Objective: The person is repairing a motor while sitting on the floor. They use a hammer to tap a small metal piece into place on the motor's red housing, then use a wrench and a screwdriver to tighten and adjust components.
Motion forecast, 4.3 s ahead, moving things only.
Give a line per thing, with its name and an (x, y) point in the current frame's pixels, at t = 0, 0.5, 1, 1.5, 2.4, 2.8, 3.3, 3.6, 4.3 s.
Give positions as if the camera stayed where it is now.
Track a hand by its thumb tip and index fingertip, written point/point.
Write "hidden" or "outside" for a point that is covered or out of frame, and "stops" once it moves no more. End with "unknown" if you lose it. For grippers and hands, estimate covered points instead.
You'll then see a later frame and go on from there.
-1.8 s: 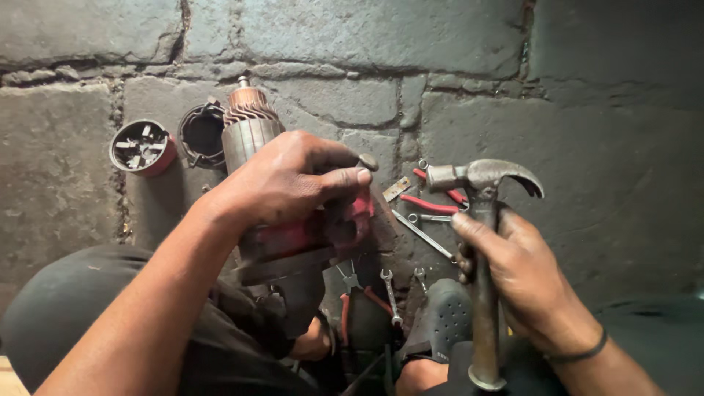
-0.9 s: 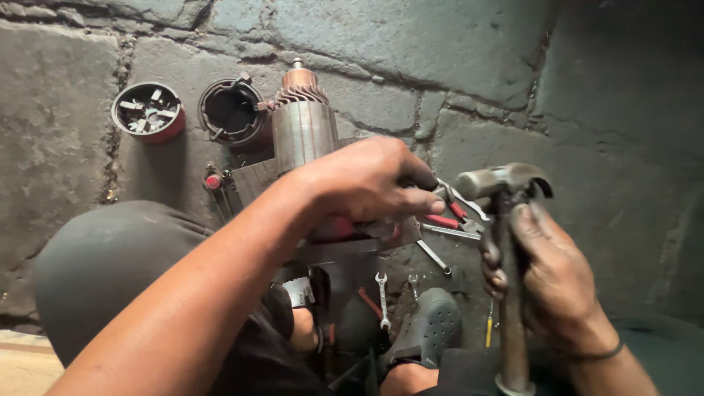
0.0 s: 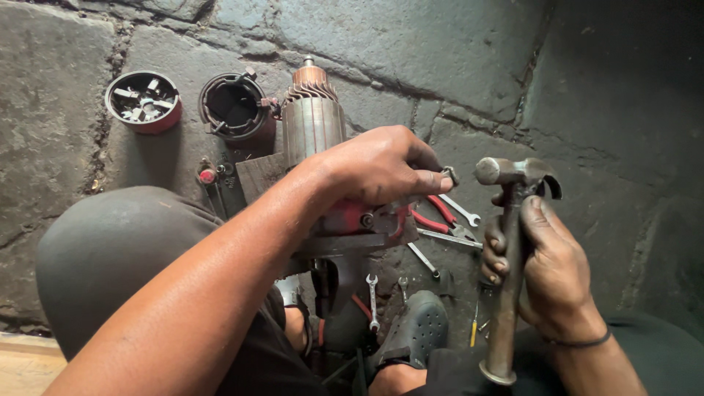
steel claw hammer: (513, 247) (504, 249) (509, 244) (510, 244) (530, 237) (517, 244) (516, 246) (513, 247) (520, 241)
left hand: (450, 188)/(437, 176) (448, 197)/(430, 184) (443, 196)/(428, 187) (446, 197)/(431, 188) (446, 199)/(432, 187) (446, 197)/(432, 185) stops
right hand: (533, 198)/(497, 200) (522, 201)/(487, 204) (518, 195)/(485, 198) (525, 194)/(497, 195) (558, 188)/(523, 192) (527, 194)/(499, 201) (523, 199)/(499, 199) (524, 197)/(495, 198) (530, 194)/(498, 195)

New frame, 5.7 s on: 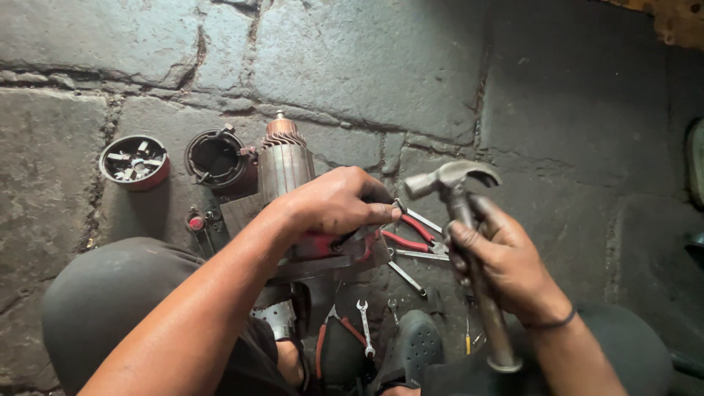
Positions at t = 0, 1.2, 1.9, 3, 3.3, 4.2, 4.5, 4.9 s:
steel claw hammer: (470, 247) (467, 254) (466, 247) (448, 229) (445, 231) (454, 225) stops
flat metal chisel: (366, 229) (363, 228) (367, 230) (355, 225) stops
left hand: (397, 217)/(387, 209) (391, 218)/(377, 217) (393, 215)/(379, 215) (376, 211)/(370, 210) (373, 211)/(368, 214) (378, 208)/(373, 205) stops
right hand: (455, 226)/(447, 205) (454, 223)/(453, 215) (467, 228)/(457, 233) (415, 216)/(416, 207) (414, 217)/(418, 215) (422, 210)/(424, 202) (421, 211)/(423, 206) (424, 206)/(428, 205)

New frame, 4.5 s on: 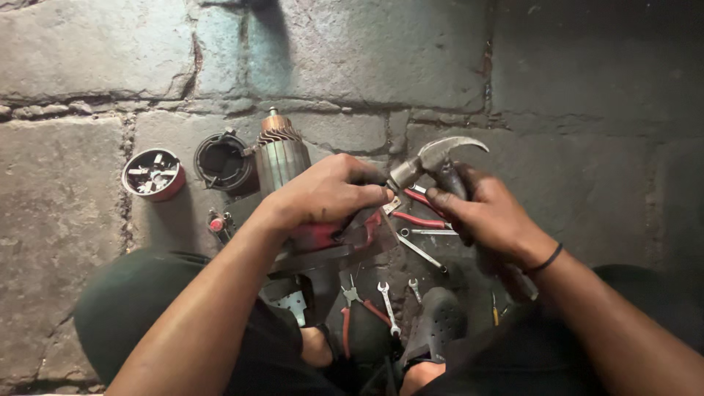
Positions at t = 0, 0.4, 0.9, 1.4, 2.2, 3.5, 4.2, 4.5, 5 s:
right hand: (430, 194)/(434, 187) (432, 188)/(438, 186) (436, 188)/(436, 187) (434, 192)/(438, 199) (435, 183)/(440, 196) (433, 185)/(445, 208) (443, 177)/(450, 200) (435, 186)/(448, 209) (443, 178)/(448, 200)

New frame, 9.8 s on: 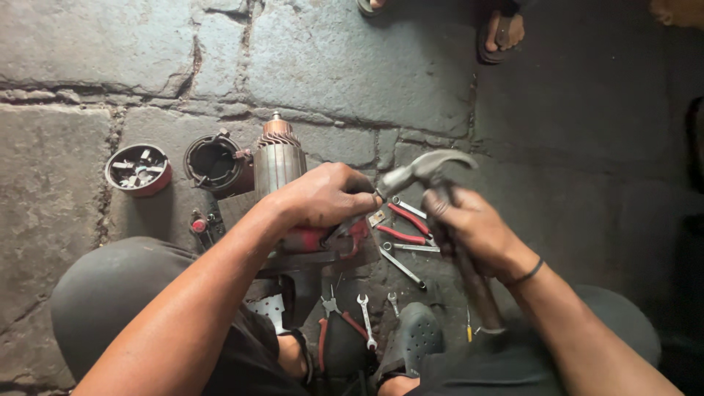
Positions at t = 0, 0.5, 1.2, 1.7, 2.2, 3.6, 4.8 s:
steel claw hammer: (453, 225) (457, 223) (453, 226) (459, 224) (461, 221) (429, 201) (621, 185)
flat metal chisel: (351, 220) (352, 218) (352, 219) (352, 203) (266, 144) (201, 145) hidden
left hand: (374, 204)/(368, 201) (376, 206)/(369, 204) (376, 206)/(369, 201) (373, 187)/(362, 190) (280, 109)/(276, 127) (202, 102)/(206, 119) unknown
right hand: (428, 195)/(435, 218) (438, 188)/(440, 208) (431, 195)/(436, 215) (444, 180)/(437, 199) (451, 176)/(449, 187) (415, 172)/(413, 180) (699, 162)/(669, 180)

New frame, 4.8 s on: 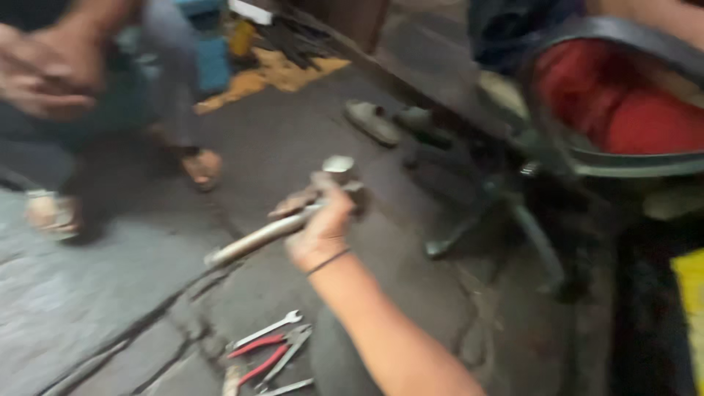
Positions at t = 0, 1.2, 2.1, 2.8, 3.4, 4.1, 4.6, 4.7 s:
steel claw hammer: (299, 218) (265, 270) (224, 376) (228, 382) (227, 389) outside outside (239, 391)
right hand: (317, 173)/(317, 193) (249, 235)/(254, 247) (177, 352)/(182, 370) (177, 366)/(176, 372) (181, 381)/(188, 385) outside (190, 395)/outside (190, 374)/(205, 380)

